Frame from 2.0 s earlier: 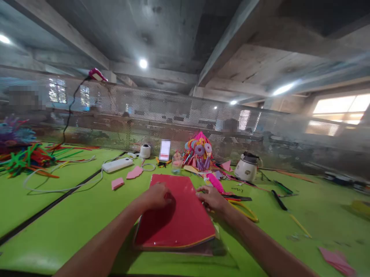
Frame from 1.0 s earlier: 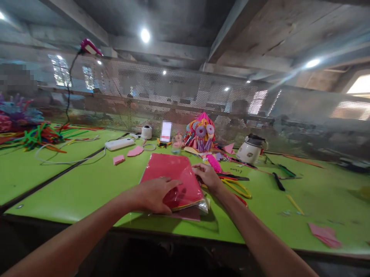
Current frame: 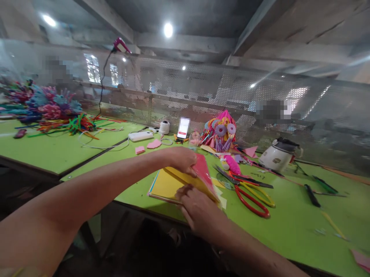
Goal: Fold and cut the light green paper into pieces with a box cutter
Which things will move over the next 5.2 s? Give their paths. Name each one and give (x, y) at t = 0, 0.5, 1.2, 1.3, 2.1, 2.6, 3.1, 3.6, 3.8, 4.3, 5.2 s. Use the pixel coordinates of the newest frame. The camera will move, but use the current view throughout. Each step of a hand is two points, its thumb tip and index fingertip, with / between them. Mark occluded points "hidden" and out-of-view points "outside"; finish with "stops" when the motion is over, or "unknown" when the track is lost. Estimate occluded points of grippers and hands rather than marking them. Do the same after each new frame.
pack of colored paper with red top sheet: (186, 178) (184, 176) (185, 175) (185, 175) (179, 176) (183, 177) (183, 174) stops
light green paper sheet: hidden (166, 188) (166, 188) (166, 188) (166, 188) (161, 186) (162, 181) (165, 181) (166, 180) (164, 176) (166, 175)
left hand: (196, 177)/(186, 171) (172, 173)/(184, 157) (176, 161)/(176, 162) (177, 160)/(175, 163) (174, 163)/(174, 166) (176, 162)/(170, 166) (176, 161)/(170, 166) (176, 160)/(170, 165) (176, 160)/(169, 166) (177, 157)/(173, 161) (171, 162)/(177, 164)
right hand: (179, 205)/(175, 204) (186, 196)/(181, 198) (194, 172)/(193, 180) (194, 172)/(193, 178) (189, 177)/(186, 177) (168, 198)/(167, 196) (173, 194)/(170, 198) (175, 185)/(173, 191) (175, 185)/(174, 192) (175, 179)/(175, 184) (170, 186)/(175, 194)

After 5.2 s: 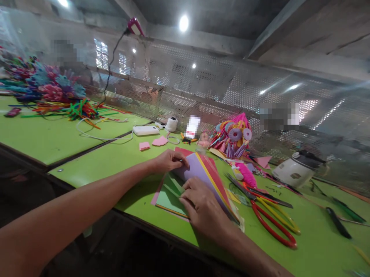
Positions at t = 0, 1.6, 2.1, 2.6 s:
light green paper sheet: (177, 183) (177, 185) (181, 195) (180, 195)
light green paper sheet: (172, 194) (172, 196) (175, 202) (175, 205)
left hand: (180, 165)/(188, 169) (184, 180)/(196, 160) (183, 179)/(192, 178) (179, 180)/(191, 178)
right hand: (180, 197)/(185, 208) (191, 207)/(187, 207) (198, 212)/(191, 208) (190, 213)/(187, 212)

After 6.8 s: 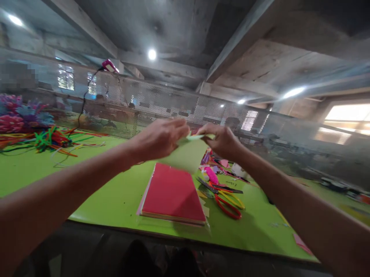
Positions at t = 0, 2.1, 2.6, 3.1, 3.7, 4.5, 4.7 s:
light green paper sheet: (186, 152) (169, 192) (168, 182) stops
light green paper sheet: (184, 163) (173, 202) stops
left hand: (182, 141)/(180, 142) (169, 189)/(177, 191) (169, 176)/(164, 177) (167, 182)/(166, 179) (167, 182)/(164, 180) (168, 182)/(163, 180) (171, 179)/(162, 182)
right hand: (202, 138)/(197, 140) (193, 195)/(198, 202) (184, 181)/(188, 184) (188, 183)/(192, 187) (188, 182)/(188, 185) stops

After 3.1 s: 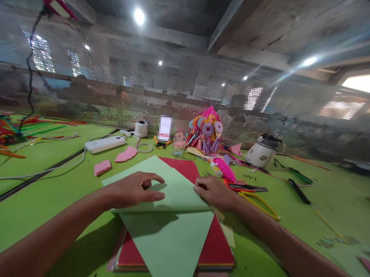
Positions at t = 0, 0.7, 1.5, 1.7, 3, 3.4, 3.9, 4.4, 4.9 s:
light green paper sheet: (168, 192) (168, 189) (169, 187) (169, 187) (159, 188) (157, 190) (156, 190) (155, 189) (153, 189)
left hand: (163, 194)/(163, 184) (163, 191)/(159, 184) (165, 192)/(158, 186) (169, 187)/(156, 188) (160, 165)/(166, 164) (141, 161)/(135, 164) (116, 186)/(103, 189) (115, 182)/(120, 166) (141, 158)/(141, 159)
right hand: (195, 188)/(202, 195) (195, 183)/(194, 187) (193, 182)/(194, 186) (193, 182)/(194, 186) (194, 183)/(194, 188) (191, 187)/(192, 193) stops

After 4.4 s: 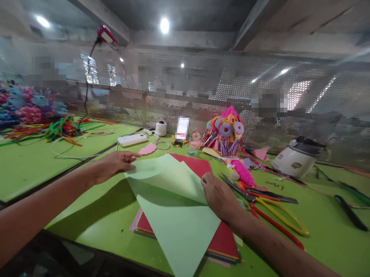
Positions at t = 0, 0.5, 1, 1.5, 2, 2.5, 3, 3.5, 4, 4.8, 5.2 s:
light green paper sheet: (169, 180) (168, 180) (168, 182) (168, 184) (166, 184) (168, 184) (170, 186) stops
left hand: (138, 168)/(142, 158) (159, 153)/(159, 154) (175, 156)/(171, 153) (179, 159)/(179, 161) (183, 161)/(181, 162) (179, 163)/(180, 166) (189, 169)/(178, 169) (183, 174)/(178, 172) (180, 171)/(178, 170) (189, 167)/(182, 168) (188, 166)/(179, 167)

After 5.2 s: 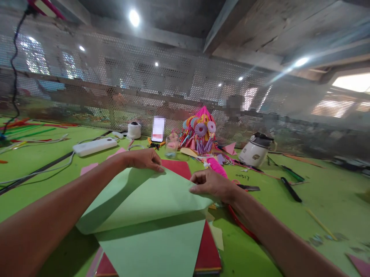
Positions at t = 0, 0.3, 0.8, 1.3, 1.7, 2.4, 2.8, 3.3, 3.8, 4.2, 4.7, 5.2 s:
light green paper sheet: (147, 200) (148, 202) (149, 202) (148, 202) (148, 202) (147, 205) (147, 205) (146, 201) (147, 199) (144, 201) (145, 212) (137, 205)
left hand: (164, 172)/(154, 174) (164, 173)/(152, 172) (164, 175)/(152, 171) (164, 174)/(153, 172) (163, 174)/(155, 172) (155, 170)/(150, 168) (155, 168)/(147, 165) (146, 160)/(143, 160) (150, 156)/(138, 155) (163, 166)/(153, 168) (170, 184)/(162, 181) (156, 185)/(149, 183)
right hand: (189, 191)/(191, 189) (190, 190)/(195, 192) (189, 191)/(196, 191) (189, 191)/(195, 191) (187, 188)/(191, 193) (186, 189)/(193, 194) (185, 189)/(193, 195) (185, 188)/(194, 194) (185, 188)/(196, 193) (183, 188)/(192, 195) (183, 191)/(191, 197) (187, 194)/(181, 191)

